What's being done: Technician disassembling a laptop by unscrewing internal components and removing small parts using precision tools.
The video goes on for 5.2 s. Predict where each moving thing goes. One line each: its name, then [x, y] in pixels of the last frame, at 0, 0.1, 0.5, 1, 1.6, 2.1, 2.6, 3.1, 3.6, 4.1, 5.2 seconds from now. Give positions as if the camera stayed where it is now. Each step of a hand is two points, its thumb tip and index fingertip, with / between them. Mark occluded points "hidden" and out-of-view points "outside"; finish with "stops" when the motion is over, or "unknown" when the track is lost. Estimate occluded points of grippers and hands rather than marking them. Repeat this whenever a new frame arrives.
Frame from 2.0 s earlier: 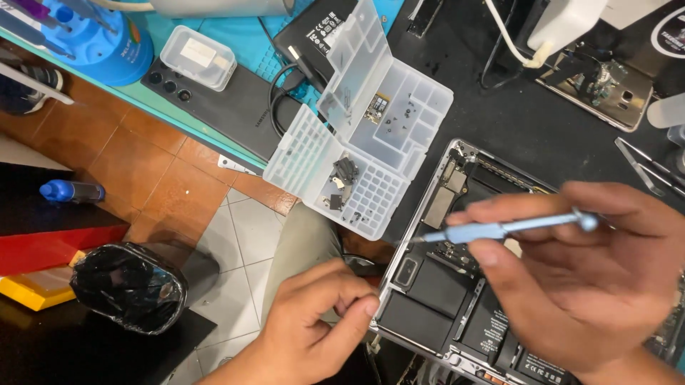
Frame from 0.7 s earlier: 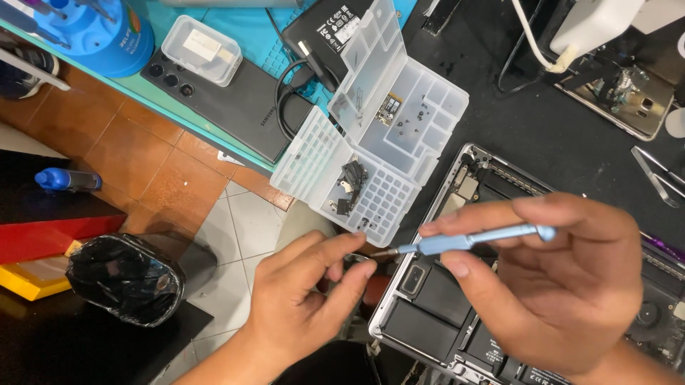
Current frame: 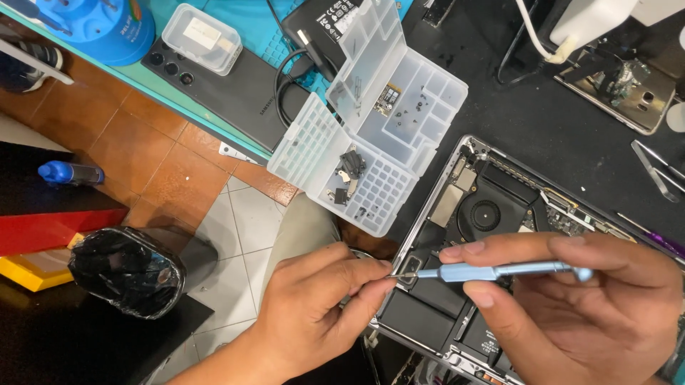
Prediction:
light blue precision screwdriver: [492, 273] [499, 278] [549, 319] outside outside stops
black screwdriver with thick tapered handle: hidden hidden hidden outside outside outside outside outside outside outside [571, 246]
left hand: [390, 284]/[386, 268] [393, 285]/[392, 270] [419, 297]/[420, 293] [431, 317]/[434, 316] [435, 323]/[440, 322] [460, 334]/[460, 326] [468, 326]/[466, 320] [493, 338]/[487, 334] [497, 342]/[492, 338] [493, 338]/[486, 337] [461, 296]/[458, 241]
right hand: [478, 282]/[552, 226] [495, 296]/[559, 229] [539, 324]/[580, 273] outside outside outside unknown

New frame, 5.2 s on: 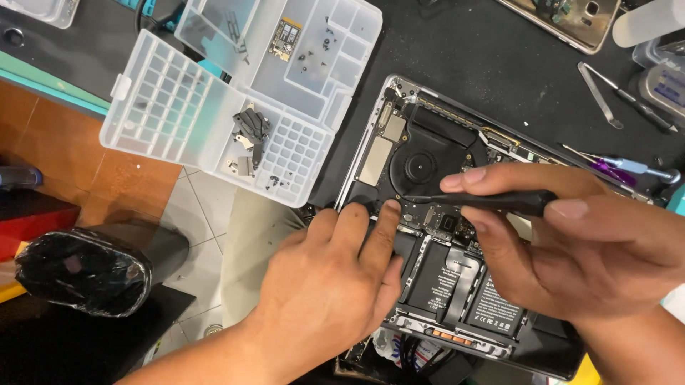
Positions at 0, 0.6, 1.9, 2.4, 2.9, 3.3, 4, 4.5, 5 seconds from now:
black screwdriver with thick tapered handle: [487, 200] [503, 119] [475, 96] [476, 102] [484, 110] [479, 104] [495, 103] [494, 102] [473, 100]
right hand: [506, 230]/[485, 180] [490, 132]/[583, 99] [453, 130]/[534, 78] [472, 124]/[540, 66] [474, 115]/[553, 90] [454, 122]/[543, 83] [465, 111]/[554, 78] [459, 111]/[552, 85] [470, 99]/[536, 83]

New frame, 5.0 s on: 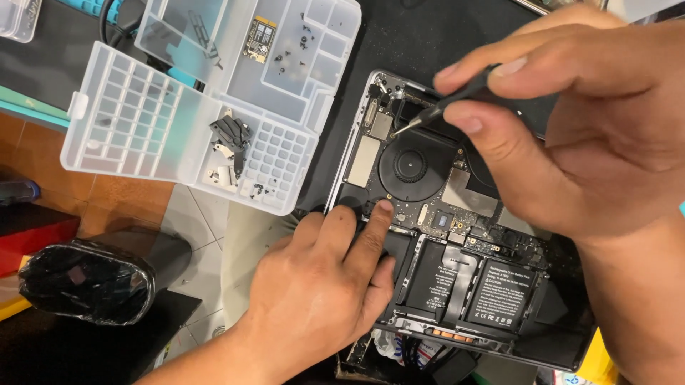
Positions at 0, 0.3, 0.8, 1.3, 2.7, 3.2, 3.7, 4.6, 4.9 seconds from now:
black screwdriver with thick tapered handle: [455, 98] [456, 96] [664, 103] [614, 124] hidden hidden hidden [501, 103] [387, 135]
slim black screwdriver: hidden hidden [632, 83] [632, 83] [465, 133] [452, 131] hidden hidden hidden
left hand: [393, 263]/[388, 203] [392, 262]/[388, 204] [388, 260]/[386, 206] [390, 260]/[387, 203] [387, 258]/[382, 202] [388, 259]/[383, 201] [387, 258]/[383, 200] [369, 280]/[371, 230] [320, 283]/[327, 258]
right hand: [451, 97]/[518, 79] [472, 96]/[523, 69] [683, 103]/outside [647, 110]/[680, 99] [463, 137]/[468, 125] [467, 124]/[462, 136] [592, 133]/[587, 146] [566, 156]/[574, 122] [356, 153]/[419, 49]

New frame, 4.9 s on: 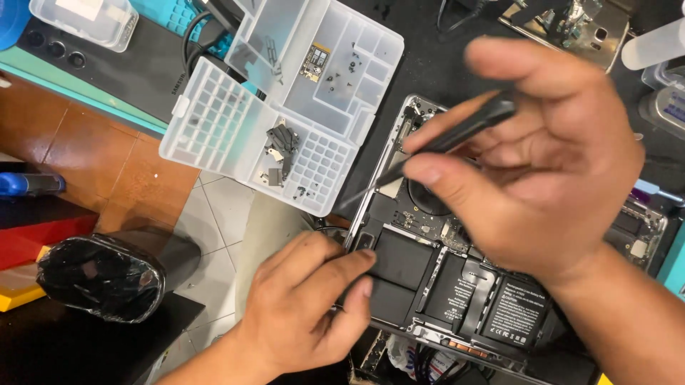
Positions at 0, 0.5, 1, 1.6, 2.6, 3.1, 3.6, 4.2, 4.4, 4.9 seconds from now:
black screwdriver with thick tapered handle: [437, 147] [384, 156] [375, 156] [416, 195] [497, 208] [489, 210] [487, 217] [501, 215] [485, 220] [470, 213]
left hand: [364, 276]/[370, 254] [316, 243]/[313, 238] [302, 228]/[291, 223] [316, 228]/[311, 220] [390, 266]/[374, 233] [386, 265]/[375, 231] [387, 266]/[376, 232] [387, 265]/[376, 233] [387, 266]/[376, 233] [398, 244]/[407, 204]
right hand: [409, 160]/[479, 74] [367, 183]/[434, 125] [353, 178]/[409, 121] [396, 223]/[495, 163] [506, 242]/[562, 201] [492, 247]/[545, 205] [481, 249]/[518, 216] [470, 235]/[513, 227] [481, 237]/[506, 203] [482, 239]/[535, 211]

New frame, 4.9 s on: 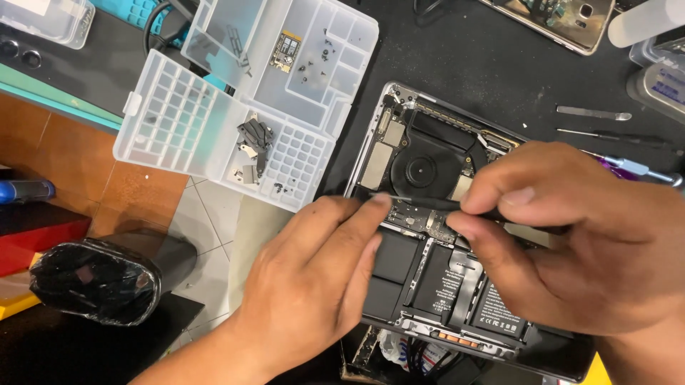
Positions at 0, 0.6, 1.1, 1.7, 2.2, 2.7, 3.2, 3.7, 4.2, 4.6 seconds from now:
black screwdriver with thick tapered handle: [449, 205] [484, 211] [468, 202] [467, 217] [455, 212] [333, 190] [399, 206] [516, 277] [565, 353] [545, 349]
left hand: [375, 241]/[383, 199] [386, 251]/[368, 243] [355, 252]/[336, 259] [349, 255]/[334, 258] [346, 259]/[334, 257] [320, 255]/[310, 256] [292, 222]/[275, 201] [364, 251]/[360, 229] [459, 281]/[459, 266] [469, 291]/[464, 271]
right hand: [462, 232]/[512, 202] [494, 242]/[509, 208] [458, 251]/[505, 195] [467, 229]/[496, 222] [460, 226]/[482, 216] [341, 225]/[374, 194] [419, 214]/[486, 191] [611, 305]/[525, 258] [617, 342]/[549, 305] [602, 353]/[542, 313]

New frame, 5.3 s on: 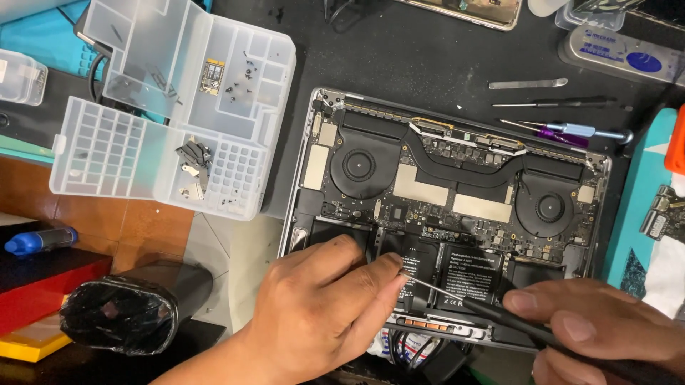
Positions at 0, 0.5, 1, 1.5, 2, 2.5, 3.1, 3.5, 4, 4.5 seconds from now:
black screwdriver with thick tapered handle: [524, 325] [519, 326] [509, 149] [473, 128] [446, 110] [450, 139] [454, 123] [466, 107] [453, 114] [443, 115]
left hand: [400, 280]/[392, 262] [400, 274]/[390, 260] [383, 258]/[370, 257] [383, 249]/[372, 248] stops
right hand: [576, 320]/[521, 289] [574, 338]/[514, 287] [516, 162]/[579, 167] [482, 139]/[537, 112] [457, 124]/[498, 78] [449, 166]/[487, 135] [461, 135]/[498, 110] [449, 118]/[519, 80] [455, 119]/[501, 94] [452, 120]/[485, 100]

